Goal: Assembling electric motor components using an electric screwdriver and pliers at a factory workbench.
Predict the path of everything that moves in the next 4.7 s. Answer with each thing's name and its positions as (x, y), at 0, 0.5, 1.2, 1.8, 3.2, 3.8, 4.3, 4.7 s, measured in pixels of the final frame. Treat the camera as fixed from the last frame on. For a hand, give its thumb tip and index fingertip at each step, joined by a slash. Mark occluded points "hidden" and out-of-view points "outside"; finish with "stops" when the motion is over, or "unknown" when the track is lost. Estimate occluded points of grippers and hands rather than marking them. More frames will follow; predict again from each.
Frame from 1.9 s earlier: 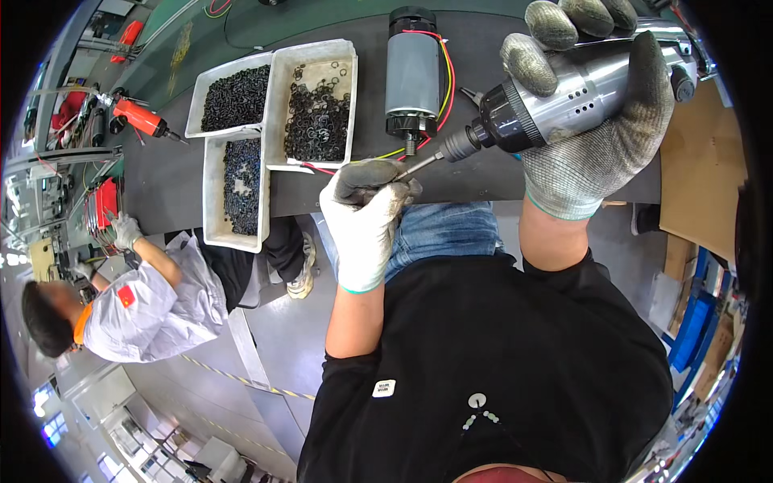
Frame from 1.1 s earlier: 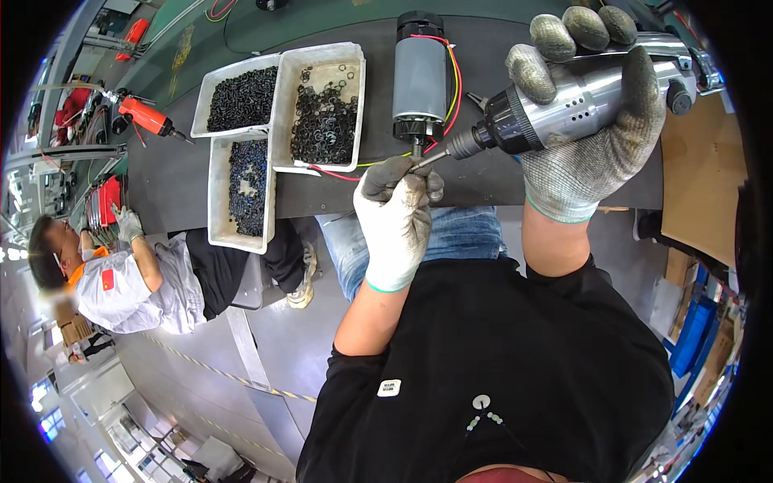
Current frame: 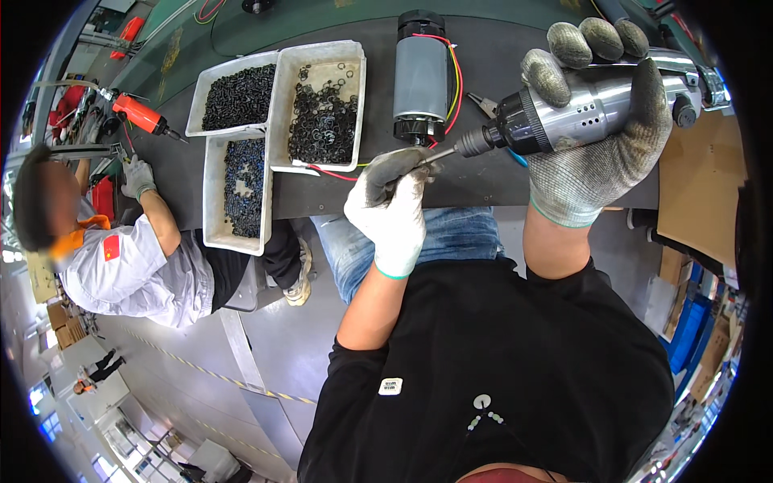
silver powered screwdriver: (582, 109) (583, 91) (553, 98) (522, 95) (586, 81) (553, 29) (564, 90) (486, 94)
left hand: (414, 166)/(407, 154) (424, 167)/(414, 147) (423, 152)/(399, 157) (422, 148)/(404, 162) stops
right hand: (662, 95)/(638, 38) (660, 71)/(631, 21) (592, 71)/(573, 29) (496, 69)/(498, 40) (609, 43)/(618, 16) (531, 18)/(540, 9) (584, 54)/(574, 27) (456, 77)/(457, 46)

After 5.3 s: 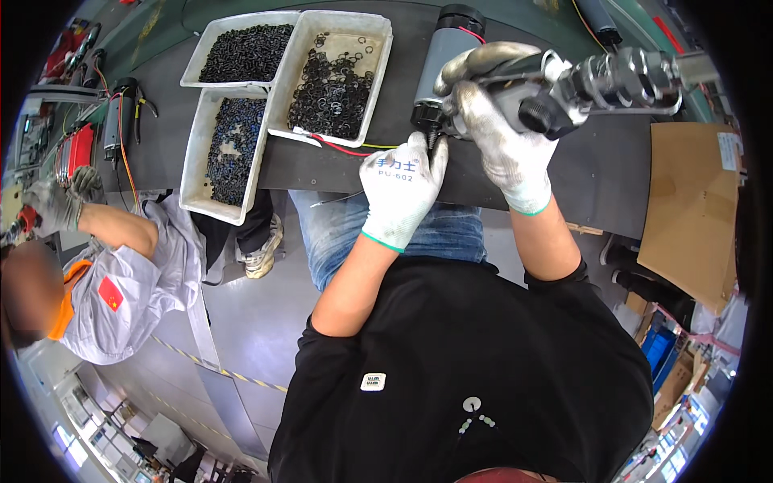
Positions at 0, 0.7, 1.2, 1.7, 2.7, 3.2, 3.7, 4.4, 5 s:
silver powered screwdriver: (519, 101) (521, 74) (583, 78) (549, 105) (522, 108) (553, 123) (614, 163) (647, 148) (639, 147)
grey cylindrical motor with wires: (444, 66) (461, 77) (461, 77) (461, 77) (450, 76) (459, 74) stops
left hand: (440, 142)/(419, 154) (434, 144)/(409, 136) (596, 109)/(587, 19) (451, 164)/(416, 133) (449, 146)/(429, 141) (457, 162)/(439, 145) (459, 213)/(454, 204) (227, 91)/(219, 82) (244, 71)/(231, 58)
right hand: (458, 87)/(471, 50) (466, 65)/(480, 36) (527, 69)/(522, 37) (506, 76)/(516, 47) (505, 87)/(511, 45) (576, 96)/(580, 48) (677, 148)/(667, 91) (698, 150)/(697, 108) (670, 133)/(671, 100)

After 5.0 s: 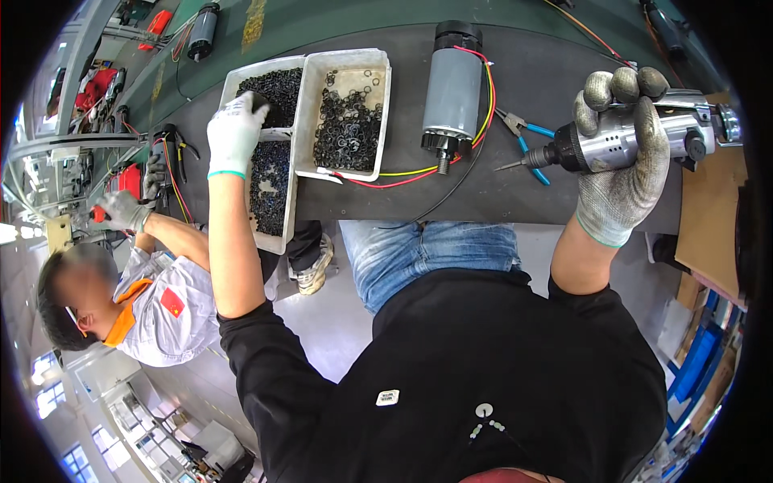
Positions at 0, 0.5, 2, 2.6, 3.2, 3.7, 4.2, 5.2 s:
silver powered screwdriver: (618, 139) (606, 121) (584, 144) (486, 123) (465, 134) (566, 62) (545, 16) (545, 16)
grey cylindrical motor with wires: (453, 92) (453, 92) (453, 92) (434, 94) (427, 94) (413, 96) (430, 83) (436, 50)
left hand: (267, 112)/(254, 101) (393, 190)/(369, 158) (453, 180)/(441, 170) (443, 173)/(418, 160) (438, 172)/(416, 162) (423, 165)/(405, 162) (449, 113)/(405, 81) (484, 196)/(441, 107)
right hand: (653, 114)/(647, 75) (698, 98)/(674, 61) (679, 181)/(611, 61) (467, 98)/(467, 67) (436, 116)/(435, 83) (556, 15)/(567, 7) (474, 86)/(486, 61) (444, 59)/(480, 23)

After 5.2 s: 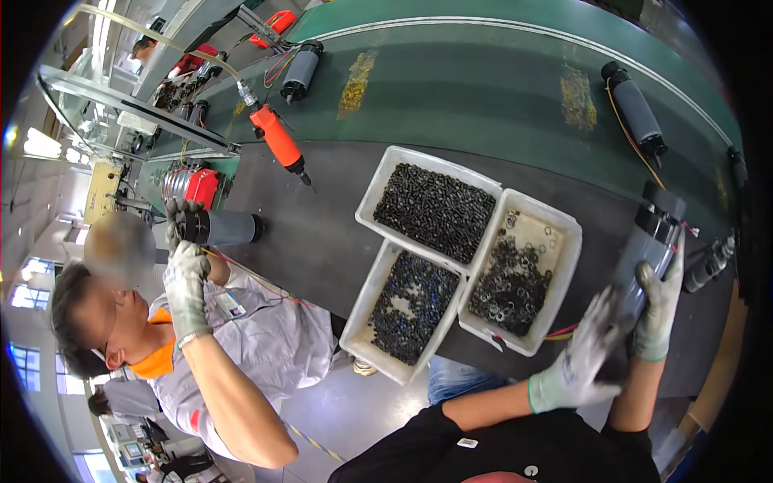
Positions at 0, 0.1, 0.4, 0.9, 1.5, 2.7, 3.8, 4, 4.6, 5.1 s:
grey cylindrical motor with wires: (644, 256) (629, 218) (522, 79) (503, 69) (491, 67) stops
grey cylindrical motor with wires: (301, 70) (301, 70) (301, 70) (301, 70) (301, 70) (279, 161) (304, 218) (282, 261) hidden hidden
left hand: (614, 385)/(627, 316) (601, 404)/(618, 339) (480, 449)/(535, 434) (331, 331)/(342, 302) (267, 133)/(276, 125) (293, 187)/(283, 196) (342, 225)/(307, 221) (342, 247)/(296, 236) unknown
right hand: (644, 265)/(668, 219) (625, 212)/(659, 163) (522, 83)/(532, 30) (492, 71)/(492, 35) (451, 95)/(441, 63) (423, 106)/(419, 80) (402, 118)/(396, 91) (343, 204)/(345, 154) (506, 482)/(535, 427) outside/(638, 438)

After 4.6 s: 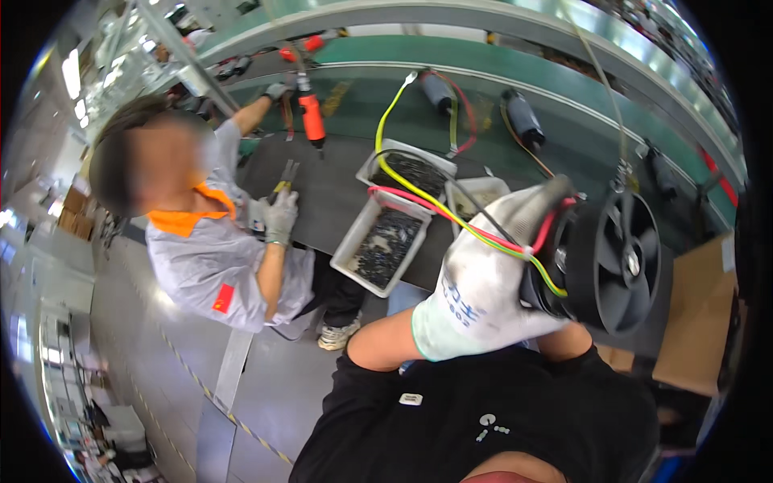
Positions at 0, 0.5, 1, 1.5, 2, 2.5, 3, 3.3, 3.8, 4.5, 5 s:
grey cylindrical motor with wires: (568, 263) (586, 324) (574, 282) (544, 239) (541, 227) (547, 229) stops
blue-handled pliers: hidden (573, 261) (573, 261) (573, 261) (573, 261) (570, 259) (567, 263) (603, 251) (567, 234) (540, 258) (540, 256)
left hand: (560, 291)/(536, 164) (575, 350)/(589, 283) (498, 346)/(501, 342) (506, 306)/(504, 296) (466, 270)/(459, 257) (489, 194)/(481, 183) (492, 193)/(484, 181) (515, 192)/(519, 196) (535, 243)/(536, 240) (502, 227)/(508, 233) (507, 230)/(512, 232)
right hand: (453, 283)/(450, 186) (563, 360)/(567, 296) (549, 298)/(572, 265) (540, 256)/(552, 229) (521, 255)/(531, 229) (557, 274)/(572, 257) (563, 279)/(575, 265) (593, 266)/(590, 259) (550, 251)/(554, 242) (535, 279)/(542, 273) (534, 277)/(540, 269)

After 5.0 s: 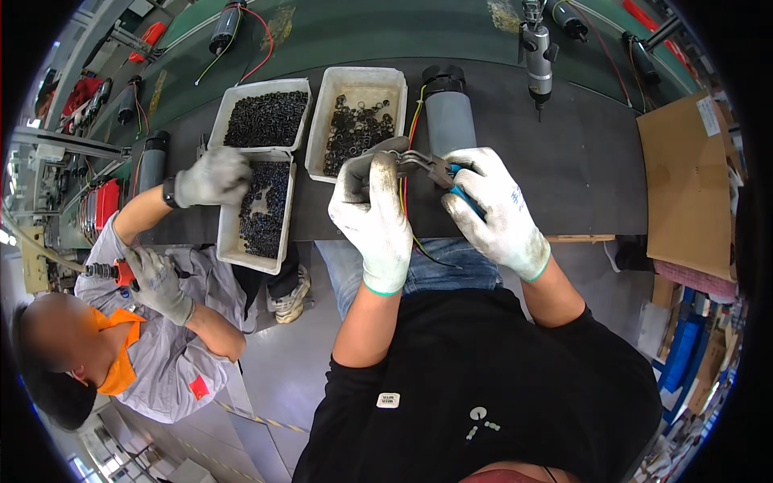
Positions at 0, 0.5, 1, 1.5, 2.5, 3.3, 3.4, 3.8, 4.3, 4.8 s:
silver powered screwdriver: (537, 60) (537, 60) (537, 60) (537, 60) (537, 60) (537, 60) (537, 60) (537, 60) (537, 60) (512, 46)
grey cylindrical motor with wires: (449, 121) (449, 121) (449, 121) (452, 120) (476, 156) (471, 103) (464, 106) (478, 125) stops
blue-handled pliers: (447, 174) (454, 177) (504, 121) (494, 85) (563, 135) (505, 109) (491, 101) (523, 134) (513, 138) (513, 138)
left hand: (380, 154)/(393, 151) (395, 161)/(397, 149) (452, 123)/(437, 100) (466, 70)/(429, 63) (511, 188)/(460, 110) (490, 147)/(434, 96) (479, 142)/(442, 101) (270, 192)/(260, 182) (260, 186)/(252, 179) (268, 179)/(261, 172)
right hand: (452, 200)/(457, 187) (458, 202)/(465, 186) (494, 135)/(498, 131) (479, 102)/(475, 100) (577, 173)/(590, 143) (505, 122)/(491, 124) (486, 112)/(477, 116) (524, 144)/(531, 134) (532, 133)/(541, 120) (498, 65)/(497, 58)

